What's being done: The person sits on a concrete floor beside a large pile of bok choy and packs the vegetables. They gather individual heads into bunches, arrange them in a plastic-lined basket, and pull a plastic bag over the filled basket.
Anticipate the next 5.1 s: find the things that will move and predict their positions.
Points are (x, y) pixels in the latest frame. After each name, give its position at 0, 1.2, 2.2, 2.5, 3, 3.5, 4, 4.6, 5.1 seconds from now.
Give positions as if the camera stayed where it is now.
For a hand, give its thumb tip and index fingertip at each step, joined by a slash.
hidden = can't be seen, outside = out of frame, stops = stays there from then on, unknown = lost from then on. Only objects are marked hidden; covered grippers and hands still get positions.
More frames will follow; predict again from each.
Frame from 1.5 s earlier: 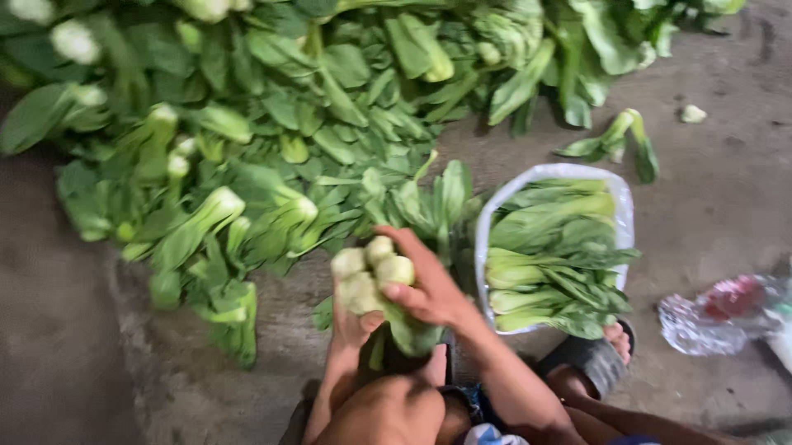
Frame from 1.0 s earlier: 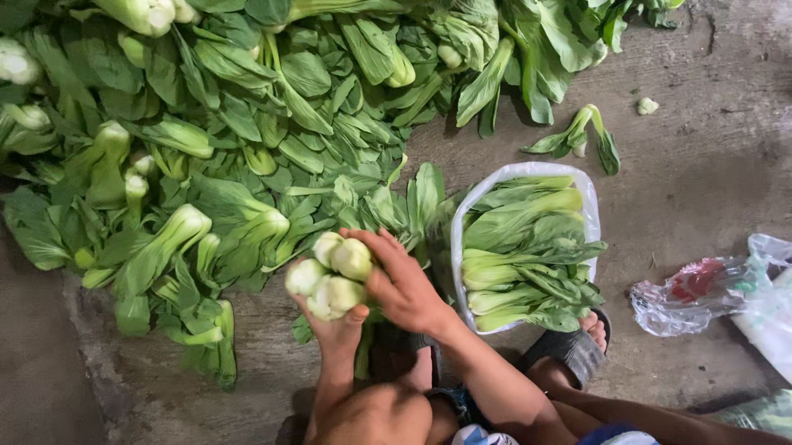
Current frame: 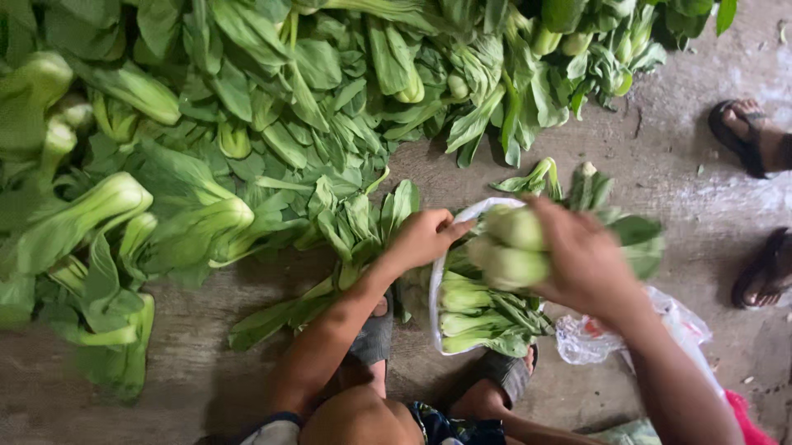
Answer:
clear plastic bag with rolled rim, filled with bok choy: (485, 282) (526, 309) (506, 303) (517, 315) (498, 306) (513, 307) (527, 299) (497, 268) (505, 276)
bunch of bok choy: (551, 245) (516, 270) (519, 264) (521, 282) (498, 270) (498, 270) (501, 264) (505, 255) (495, 256)
left hand: (466, 223)/(453, 234) (468, 242)/(453, 230) (469, 227)/(459, 228) (475, 235)/(467, 229) (473, 236)/(472, 224) (482, 236)/(488, 219) (525, 276)/(540, 241) (520, 352)/(564, 337) (513, 328)/(528, 310)
right hand: (521, 277)/(531, 202) (481, 302)/(476, 225) (472, 290)/(470, 242) (465, 302)/(466, 250) (546, 249)/(541, 233) (534, 234)/(521, 222) (553, 235)/(558, 228) (531, 313)/(523, 299) (536, 307)/(528, 303)

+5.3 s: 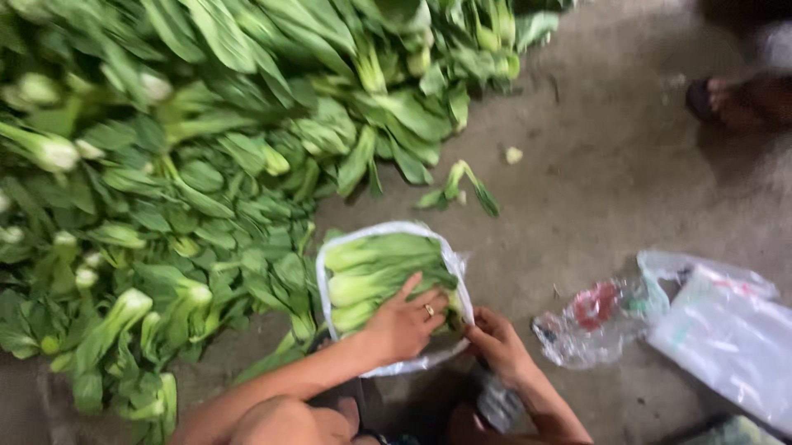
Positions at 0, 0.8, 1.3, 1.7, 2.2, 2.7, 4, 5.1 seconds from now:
clear plastic bag with rolled rim, filled with bok choy: (392, 297) (397, 309) (396, 280) (408, 270) (405, 244) (314, 262) stops
bunch of bok choy: (384, 272) (302, 246) stops
bunch of small bok choy heads: hidden hidden hidden hidden (177, 291) (150, 385) (199, 299) (203, 318)
left hand: (424, 339)/(437, 318) (437, 244)/(443, 240) (403, 227)/(400, 195) (325, 224)/(338, 213) (185, 300)/(159, 265) (143, 367)/(134, 356) (171, 306)/(179, 286) (247, 324)/(249, 308)
right hand: (468, 328)/(461, 324) (452, 341)/(455, 333) (485, 315)/(486, 317) (471, 245)/(455, 239) (416, 230)/(415, 217) (191, 261)/(187, 250) (216, 307)/(229, 281) (195, 339)/(211, 279)

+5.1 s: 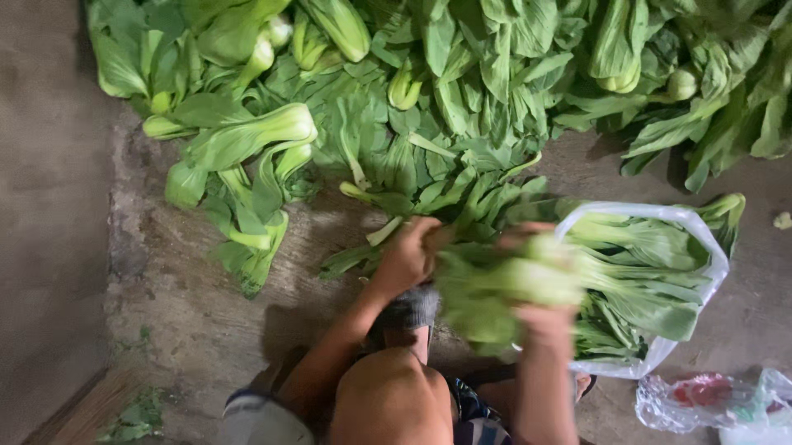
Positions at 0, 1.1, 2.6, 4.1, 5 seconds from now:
bunch of small bok choy heads: (514, 284) (462, 255) (533, 271) (478, 241) (462, 236)
left hand: (433, 246)/(434, 226) (434, 231)/(439, 217) (369, 210)/(369, 213) (447, 235)/(442, 183) (449, 248)/(437, 196)
right hand: (507, 312)/(528, 233) (452, 277)/(463, 211) (586, 271)/(579, 213) (453, 272)/(513, 206) (450, 272)/(491, 199)

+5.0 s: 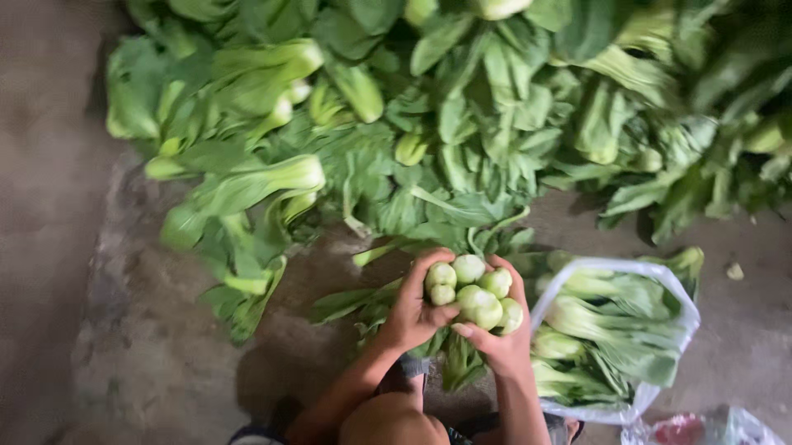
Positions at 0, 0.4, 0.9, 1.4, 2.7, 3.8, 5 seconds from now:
clear plastic bag with rolled rim, filled with bok choy: (606, 339) (606, 339) (606, 339) (606, 339) (606, 339) (531, 343) (564, 370)
bunch of small bok choy heads: (471, 294) (486, 312) (494, 329) (478, 321) (461, 253) (576, 398) (560, 387)
left hand: (461, 307)/(448, 256) (470, 328)/(461, 251) (502, 375)/(482, 281) (488, 371)/(474, 282) (516, 355)/(529, 296) outside/(632, 375) (582, 425)/(619, 376)
right hand: (462, 330)/(495, 259) (511, 359)/(527, 280) (537, 375)/(555, 312) (522, 369)/(542, 295) outside (610, 422)/(597, 413) (621, 434)/(624, 431)

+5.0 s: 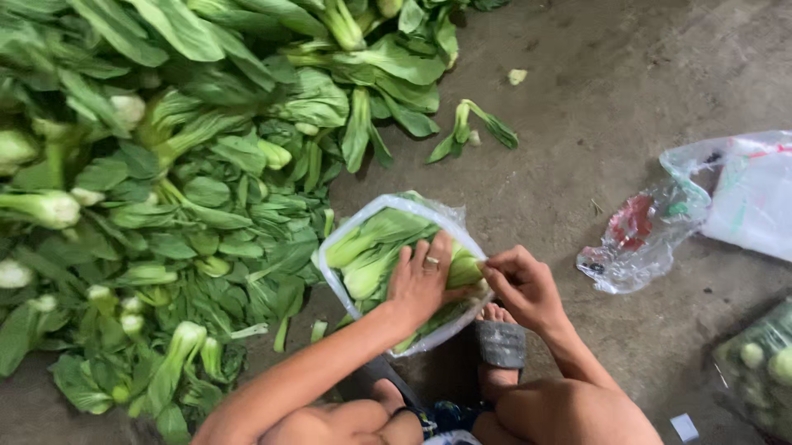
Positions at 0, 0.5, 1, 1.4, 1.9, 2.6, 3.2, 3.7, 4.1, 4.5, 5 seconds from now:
clear plastic bag with rolled rim, filled with bok choy: (401, 272) (405, 264) (393, 231) (320, 236) stops
bunch of small bok choy heads: (439, 278) (437, 282) (387, 271) stops
bunch of three bok choy heads: hidden hidden hidden (126, 352) (238, 283) (228, 291) (210, 308) (243, 273) (223, 251) (205, 306) (230, 313)
left hand: (468, 291)/(443, 233) (479, 292)/(445, 226) (372, 232)/(367, 202) (202, 305)/(151, 298) (244, 248)/(252, 215) (214, 315)/(178, 312) (218, 265)/(212, 245) (207, 301)/(205, 303) (196, 342)/(196, 341) (234, 293)/(215, 264) (305, 355)/(264, 270)
right hand: (489, 271)/(491, 265) (484, 194)/(455, 187) (488, 156)/(468, 162) (403, 145)/(401, 119) (319, 241)/(301, 199) (294, 260)/(263, 217) (276, 275)/(270, 235) (260, 231)/(263, 191) (244, 224)/(250, 168) (268, 298)/(261, 211) (264, 353)/(276, 232)

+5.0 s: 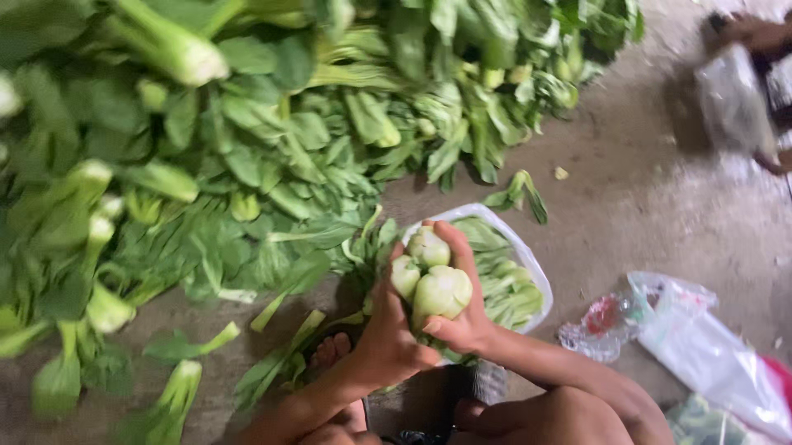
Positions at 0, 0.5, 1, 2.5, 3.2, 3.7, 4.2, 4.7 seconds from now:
clear plastic bag with rolled rim, filled with bok choy: (489, 278) (489, 278) (457, 272) (478, 285) (485, 276) (488, 258) (480, 264) (479, 280)
bunch of three bok choy heads: (431, 278) (515, 250) (478, 235) (486, 257) (496, 251) (505, 242) stops
left hand: (443, 344)/(406, 250) (524, 313)/(485, 195) (498, 274)/(483, 207) (489, 236)/(472, 215) (487, 207)/(471, 207) (431, 247)/(417, 250) (432, 296)/(425, 295) (419, 314)/(412, 301)
right hand: (431, 328)/(441, 222) (548, 250)/(530, 219) (502, 232)/(499, 231) (545, 236)/(549, 221) (453, 287)/(464, 235) (596, 261)/(591, 249) (527, 320)/(533, 311) (543, 329)/(555, 313)

